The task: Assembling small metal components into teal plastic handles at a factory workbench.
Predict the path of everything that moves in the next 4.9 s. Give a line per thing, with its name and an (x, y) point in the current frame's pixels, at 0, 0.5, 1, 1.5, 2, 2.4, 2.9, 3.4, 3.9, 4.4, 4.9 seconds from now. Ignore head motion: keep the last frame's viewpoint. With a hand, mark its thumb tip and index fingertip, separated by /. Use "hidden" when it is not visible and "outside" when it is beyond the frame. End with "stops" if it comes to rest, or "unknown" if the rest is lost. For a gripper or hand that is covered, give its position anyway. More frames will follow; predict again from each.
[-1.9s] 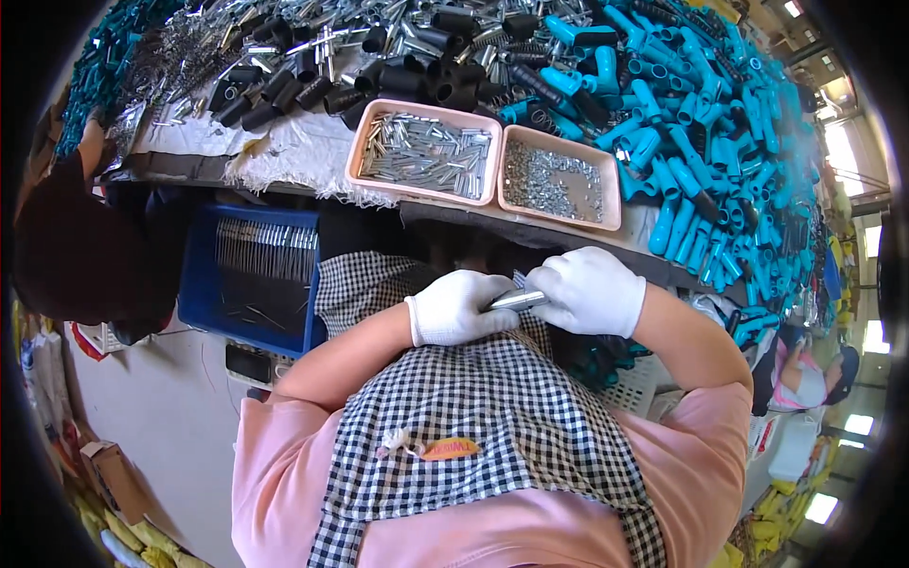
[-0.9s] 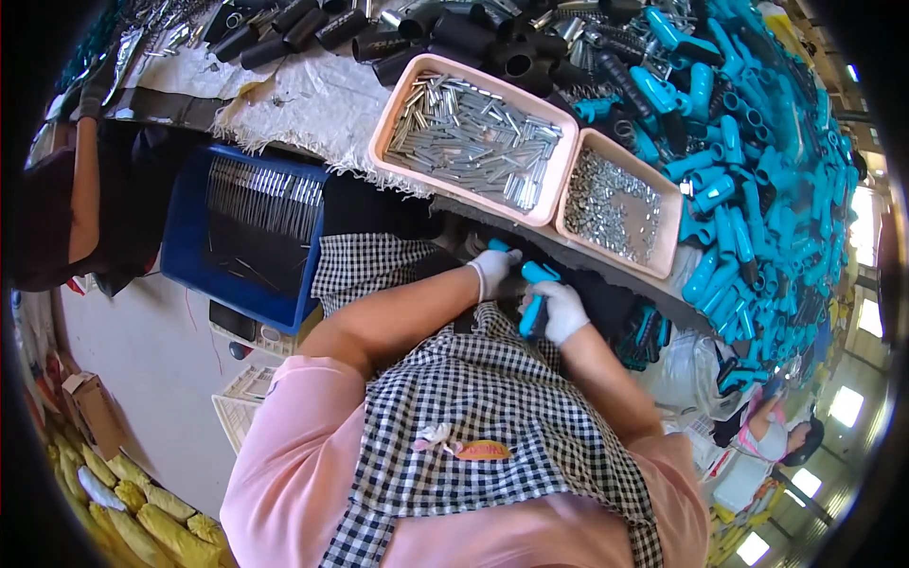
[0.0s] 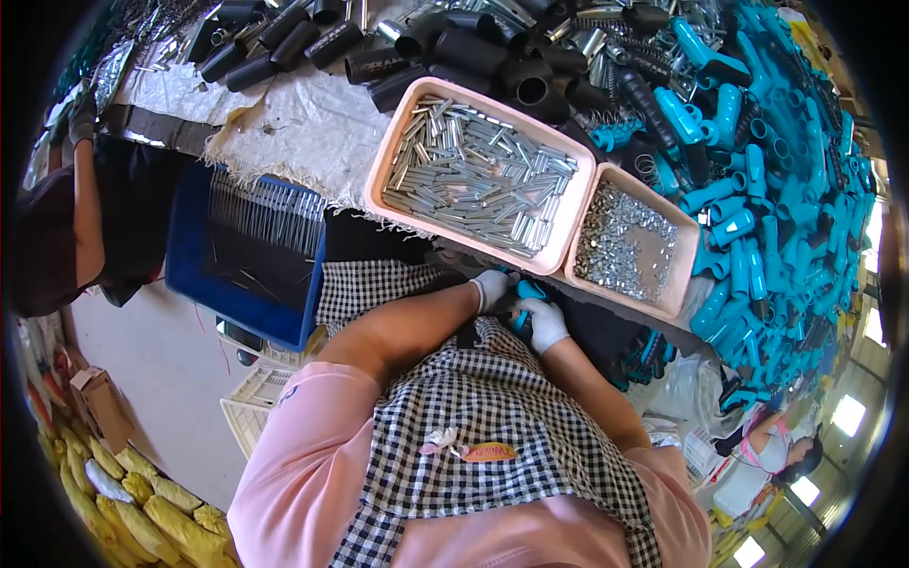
teal and black pistol-grip tool assembly: (525, 295) hidden hidden hidden (511, 300) (621, 428) (591, 435) hidden hidden hidden hidden
left hand: (518, 272)/(523, 281) (504, 267)/(517, 266) (504, 287)/(497, 272) (496, 284)/(489, 277) (483, 260)/(497, 263) (559, 337)/(569, 341) (535, 329)/(533, 321) (534, 328)/(533, 315) (537, 286)/(532, 275) outside outside
right hand: (519, 301)/(519, 305) (490, 269)/(494, 269) (476, 243)/(481, 224) (468, 246)/(481, 225) (522, 335)/(510, 305) (624, 459)/(629, 426) (585, 453)/(590, 449) (540, 386)/(542, 382) (640, 324)/(639, 323) (630, 292)/(633, 296) (625, 311)/(630, 313)

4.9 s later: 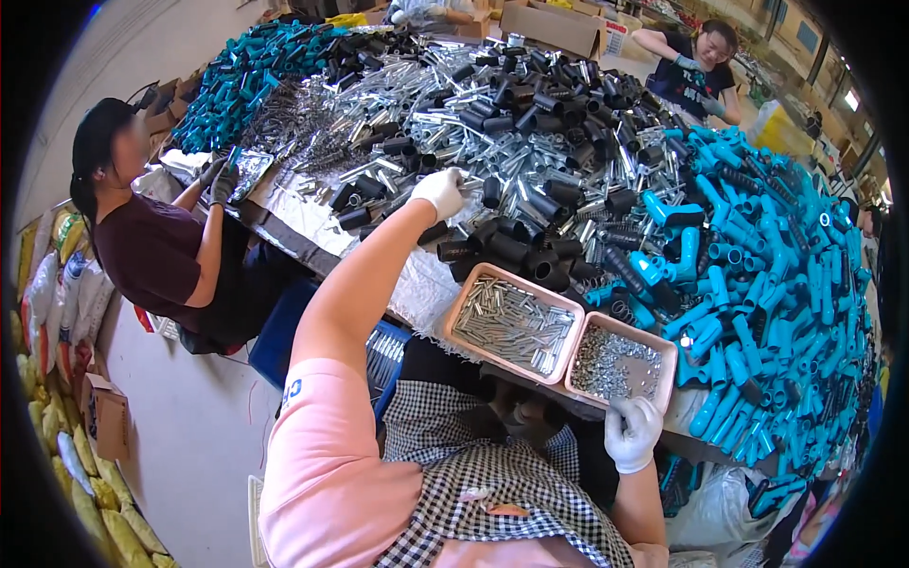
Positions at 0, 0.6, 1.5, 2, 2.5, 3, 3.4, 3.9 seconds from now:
slotted steel barrel tube: hidden (481, 195) (589, 356) (616, 441) (588, 435) (547, 445) (535, 448) (542, 443)
left hand: (463, 194)/(455, 182) (475, 206)/(471, 200) (543, 376)/(543, 377) (520, 440)/(515, 426) (503, 428)/(500, 425) (509, 417)/(503, 410) (522, 436)/(515, 424) (526, 433)/(523, 425)
right hand: (612, 409)/(614, 407) (600, 416)/(600, 413) (609, 347)/(584, 336) (621, 434)/(611, 425) (585, 433)/(577, 427) (539, 451)/(539, 448) (529, 454)/(532, 454) (532, 448)/(536, 448)

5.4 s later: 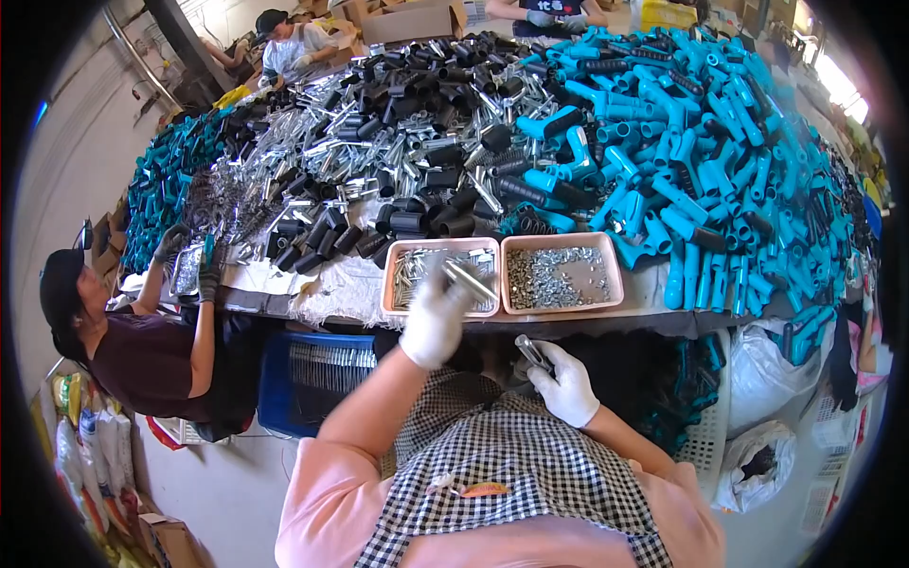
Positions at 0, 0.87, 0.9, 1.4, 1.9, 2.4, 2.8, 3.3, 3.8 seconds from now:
slotted steel barrel tube: (534, 355) (596, 361) (604, 353) (592, 298) (587, 334) (541, 370) (499, 381) (508, 358) (487, 365)
steel inner sleeve: (469, 280) (476, 264) (476, 263) (480, 255) (493, 308) (514, 372) (478, 382) (488, 354) (466, 360)
left hand: (468, 288)/(457, 254) (533, 229)/(522, 227) (534, 226)/(524, 223) (484, 255)/(483, 255) (483, 303)/(491, 283) (522, 386)/(519, 362) (482, 390)/(476, 357) (354, 372)/(351, 372) (365, 366)/(360, 367)
right hand: (530, 370)/(526, 346) (594, 356)/(587, 345) (609, 339)/(597, 329) (601, 325)/(594, 303) (590, 341)/(586, 323) (537, 376)/(528, 345) (509, 394)/(498, 369) (513, 376)/(514, 357) (489, 381)/(495, 361)

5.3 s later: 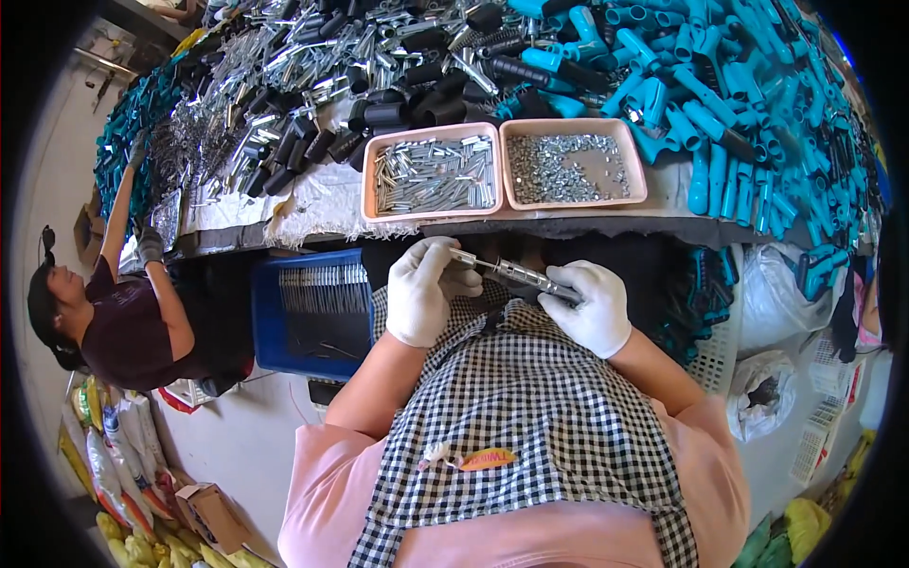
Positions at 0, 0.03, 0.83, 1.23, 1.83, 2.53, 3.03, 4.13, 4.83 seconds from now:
slotted steel barrel tube: (537, 280) (536, 280) (542, 276) (581, 241) (634, 242) (554, 277) (549, 295) (529, 237) hidden
steel inner sleeve: (507, 268) (506, 268) (515, 263) (558, 222) (619, 220) hidden hidden hidden hidden
thin steel firing pin: (473, 260) (475, 261) (500, 256) hidden hidden hidden hidden hidden hidden
teal plastic handle housing: hidden hidden hidden hidden hidden (475, 257) (491, 293) (537, 240) (532, 306)
left hand: (441, 245)/(455, 244) (444, 246)/(459, 245) (490, 247)/(506, 249) (528, 171)/(542, 176) (606, 83)/(595, 81) (452, 274)/(460, 231) (472, 314)/(473, 275) (459, 169)/(463, 162) (518, 318)/(495, 296)
right hand: (545, 297)/(552, 275) (544, 297)/(551, 275) (544, 294)/(550, 263) (578, 262)/(592, 239) (624, 264)/(639, 244) (563, 292)/(566, 263) (529, 317)/(534, 288) (539, 263)/(555, 247) (527, 328)/(536, 294)

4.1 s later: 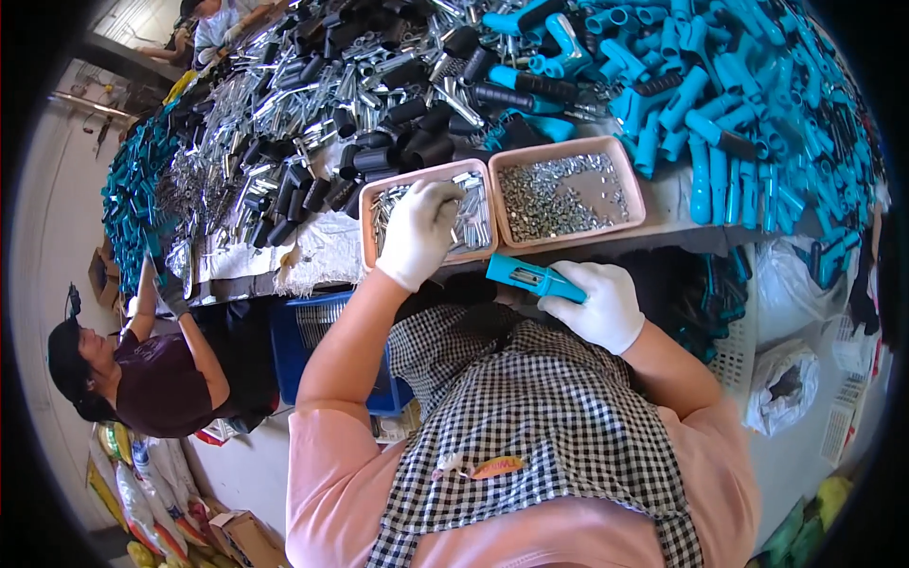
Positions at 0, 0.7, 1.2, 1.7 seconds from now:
teal plastic handle housing: (537, 280) (537, 345) (554, 315) (580, 291)
left hand: (454, 212)/(457, 205) (523, 358)/(499, 337) (540, 333)/(527, 298) (541, 228)/(551, 221)
right hand: (540, 303)/(555, 285) (533, 365)/(540, 331) (571, 338)/(577, 296) (601, 331)/(602, 289)

